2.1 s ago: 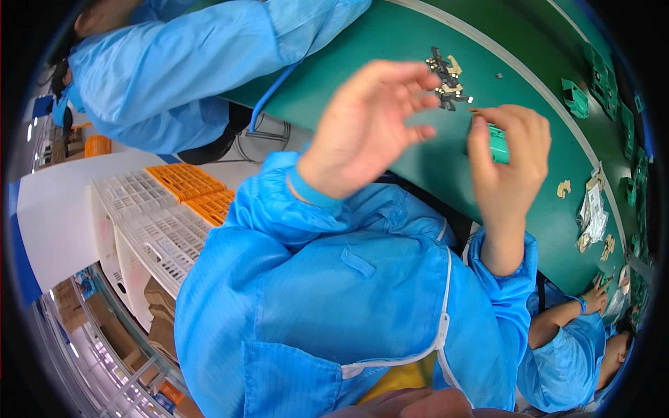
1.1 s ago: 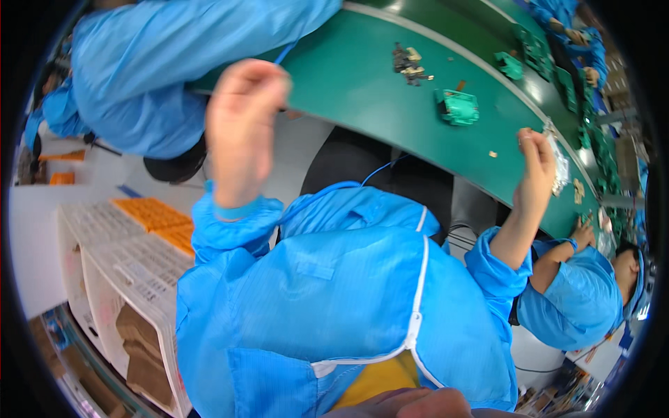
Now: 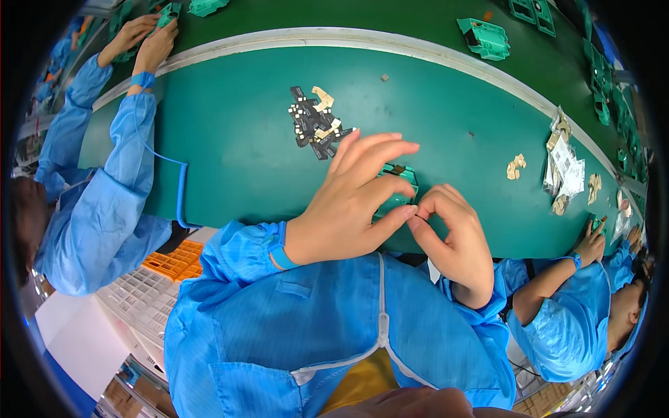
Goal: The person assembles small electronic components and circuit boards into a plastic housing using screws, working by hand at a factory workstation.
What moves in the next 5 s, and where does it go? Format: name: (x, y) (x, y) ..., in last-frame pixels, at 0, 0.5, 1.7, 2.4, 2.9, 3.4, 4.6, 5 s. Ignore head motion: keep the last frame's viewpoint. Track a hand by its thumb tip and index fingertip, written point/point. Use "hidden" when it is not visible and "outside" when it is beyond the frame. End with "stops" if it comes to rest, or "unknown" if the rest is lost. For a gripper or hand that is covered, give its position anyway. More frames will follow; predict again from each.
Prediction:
left hand: (405, 212)/(404, 201) (405, 208)/(404, 197) (391, 218)/(406, 198) stops
right hand: (414, 221)/(425, 221) (416, 214)/(423, 204) (412, 223)/(413, 222) (411, 223)/(413, 223) (410, 225)/(412, 223) (410, 225)/(413, 224) (411, 224)/(412, 220) (414, 220)/(415, 216)

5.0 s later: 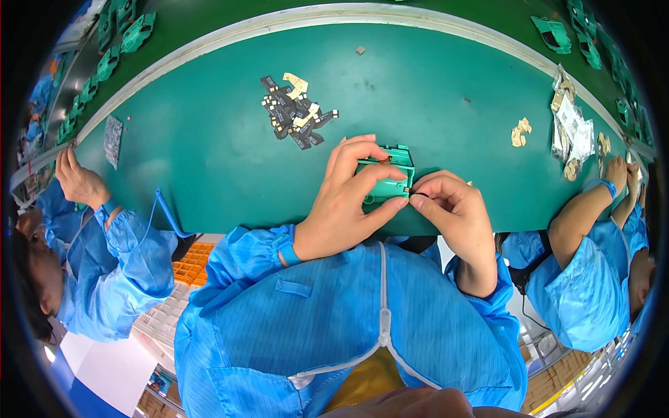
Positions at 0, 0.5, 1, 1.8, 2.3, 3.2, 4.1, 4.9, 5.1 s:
green plastic housing: (388, 175) (380, 179) (391, 190) (397, 189) (395, 188) (388, 188) (385, 189) (382, 221) (368, 219)
small black flexible circuit strip: (417, 195) (417, 195) (421, 204) (403, 206) (399, 205) (395, 204) (388, 204) hidden hidden
left hand: (397, 202)/(398, 178) (390, 198)/(391, 170) (391, 211)/(391, 171) (392, 223)/(403, 166) (378, 213)/(397, 168) (378, 214)/(389, 170) (369, 208)/(386, 164) (382, 215)/(390, 170) (388, 214)/(385, 166)
right hand: (416, 201)/(417, 196) (414, 203)/(415, 201) (414, 213)/(419, 210) (408, 216)/(409, 209) (401, 215)/(406, 211) (397, 214)/(405, 211) (396, 198)/(420, 180) (397, 210)/(427, 181) (396, 203)/(430, 176)

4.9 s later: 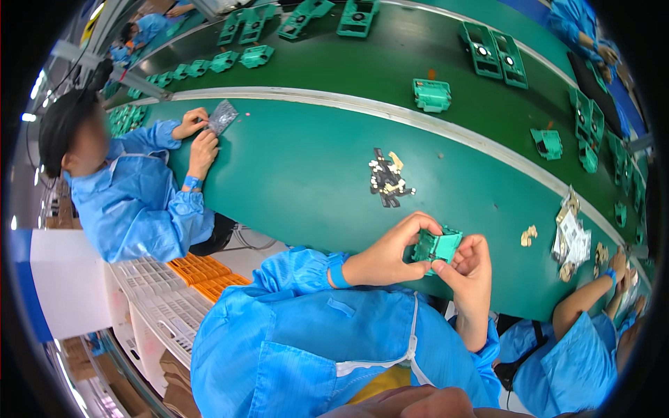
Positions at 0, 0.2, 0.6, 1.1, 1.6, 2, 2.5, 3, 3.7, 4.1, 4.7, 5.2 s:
green plastic housing: (437, 248) (429, 245) (427, 252) (429, 262) (457, 247) (450, 259) (486, 118) (468, 98) stops
left hand: (424, 265)/(440, 232) (429, 263)/(437, 229) (443, 263)/(444, 233) (448, 262)/(451, 229) (454, 273)/(454, 206) (453, 281)/(460, 213) (445, 248)/(445, 212) (442, 247)/(445, 229) (414, 198)/(413, 188) (422, 190)/(415, 188) (450, 200)/(453, 189) (455, 209)/(457, 208)
right hand: (436, 261)/(460, 246) (436, 257)/(463, 243) (447, 254)/(470, 241) (467, 244)/(469, 226) (480, 220)/(479, 202) (479, 251)/(485, 226) (503, 122)/(499, 126) (477, 146)/(483, 139) (498, 258)/(531, 235) (477, 214)/(491, 200) (465, 201)/(462, 194) (473, 211)/(467, 206)

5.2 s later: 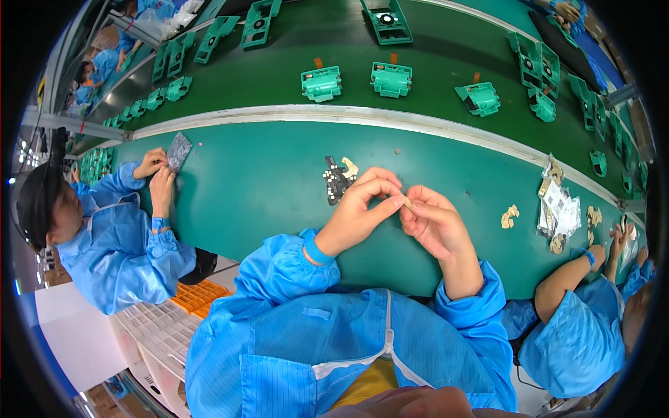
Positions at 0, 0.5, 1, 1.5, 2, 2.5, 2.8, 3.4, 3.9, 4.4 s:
small black flexible circuit strip: (406, 201) (411, 196) (416, 190) (410, 187) (413, 191) (417, 195) (423, 195) (428, 199) (433, 200) (435, 199)
left hand: (397, 203)/(400, 200) (400, 194)/(400, 193) (412, 200)/(411, 189) (405, 196)/(405, 186) (407, 196)/(408, 189) (411, 200)/(415, 195) (415, 201)/(418, 194) (422, 201)/(422, 199) (425, 203)/(426, 201) (428, 203)/(429, 202)
right hand: (417, 201)/(410, 197) (414, 203)/(412, 201) (421, 199)/(417, 193) (414, 202)/(410, 192) (416, 201)/(412, 195) (420, 202)/(421, 196) (426, 204)/(428, 198) (433, 205)/(434, 200) (437, 205)/(439, 202) (438, 205)/(441, 201)

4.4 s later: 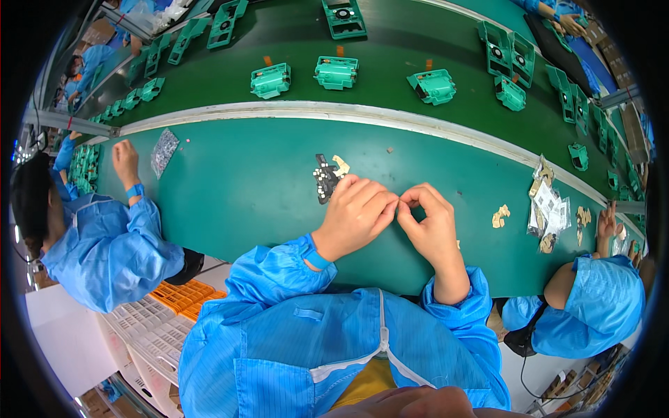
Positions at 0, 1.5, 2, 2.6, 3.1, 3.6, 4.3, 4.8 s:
small black flexible circuit strip: (398, 199) (412, 202) (420, 201) (426, 202) (429, 205) (436, 204) (445, 205) (430, 204)
left hand: (390, 203)/(391, 201) (402, 202)/(403, 201) (412, 205)/(415, 202) (418, 207)/(421, 204) (421, 208)/(423, 207) (426, 207)/(427, 203) (430, 206)/(433, 201) (417, 200)/(412, 197)
right hand: (403, 205)/(406, 201) (417, 209)/(421, 205) (424, 208)/(427, 205) (429, 209)/(434, 207) (432, 212)/(436, 208) (438, 209)/(438, 206) (450, 208)/(450, 206) (433, 196)/(437, 200)

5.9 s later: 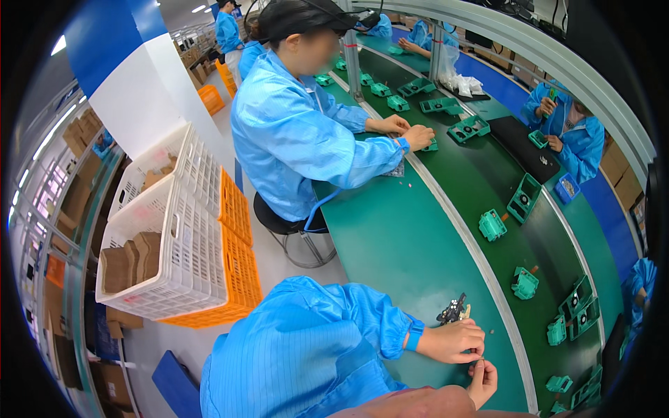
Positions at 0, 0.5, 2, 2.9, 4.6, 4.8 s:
small black flexible circuit strip: (476, 361) hidden outside (469, 411) (472, 394) (472, 394)
left hand: (475, 357)/(472, 354) (472, 378)/(473, 374) (484, 414)/(488, 412) (470, 404)/(474, 401) (472, 388)/(466, 392) (471, 388)/(463, 394)
right hand: (481, 361)/(480, 362) (481, 375)/(479, 378) outside (469, 414)/(475, 412) (465, 402)/(470, 402) (465, 403)/(469, 403)

